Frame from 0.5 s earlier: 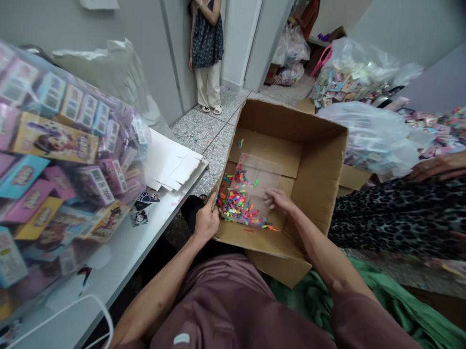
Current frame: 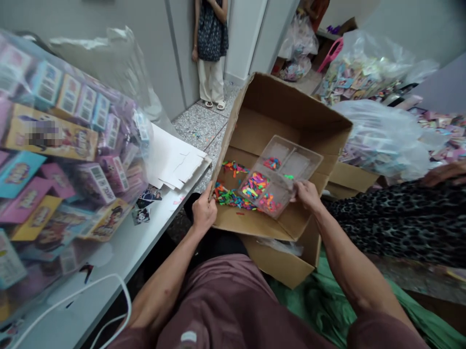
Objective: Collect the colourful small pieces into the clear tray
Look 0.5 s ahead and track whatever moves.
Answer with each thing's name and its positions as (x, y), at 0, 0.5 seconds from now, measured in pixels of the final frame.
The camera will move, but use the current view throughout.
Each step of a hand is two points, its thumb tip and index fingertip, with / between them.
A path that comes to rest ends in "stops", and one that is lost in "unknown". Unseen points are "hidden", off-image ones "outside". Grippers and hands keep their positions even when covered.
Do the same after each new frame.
open brown cardboard box: (279, 160) (271, 153)
clear plastic compartment tray: (280, 176) (290, 174)

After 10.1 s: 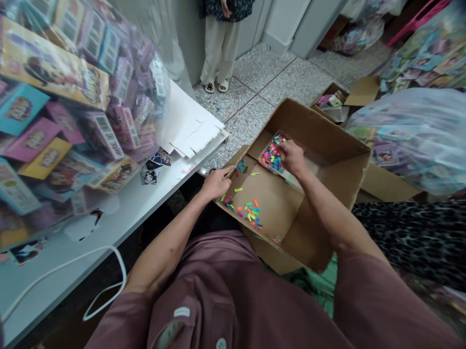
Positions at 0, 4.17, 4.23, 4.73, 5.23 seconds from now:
open brown cardboard box: (295, 186) (287, 189) (288, 189) (299, 196) (290, 192)
bunch of small colourful pieces: (248, 210) (231, 206) (230, 205) (230, 205) (249, 193)

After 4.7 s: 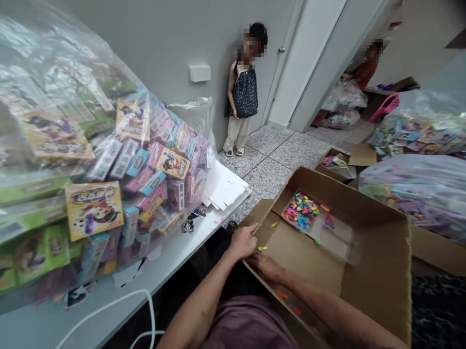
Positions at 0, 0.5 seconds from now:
open brown cardboard box: (331, 254) (320, 249)
bunch of small colourful pieces: (259, 260) (274, 247)
right hand: (256, 270)/(243, 265) (274, 247)/(270, 251)

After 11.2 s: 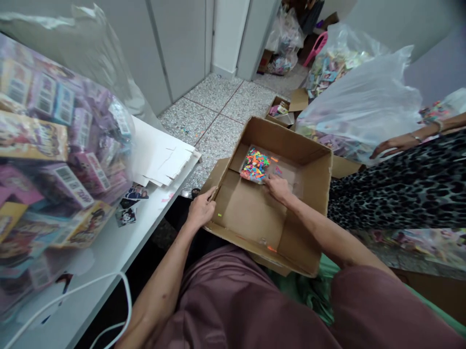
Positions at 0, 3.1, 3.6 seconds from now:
clear plastic compartment tray: (267, 171) hidden outside
right hand: (268, 184)/(265, 183) outside outside

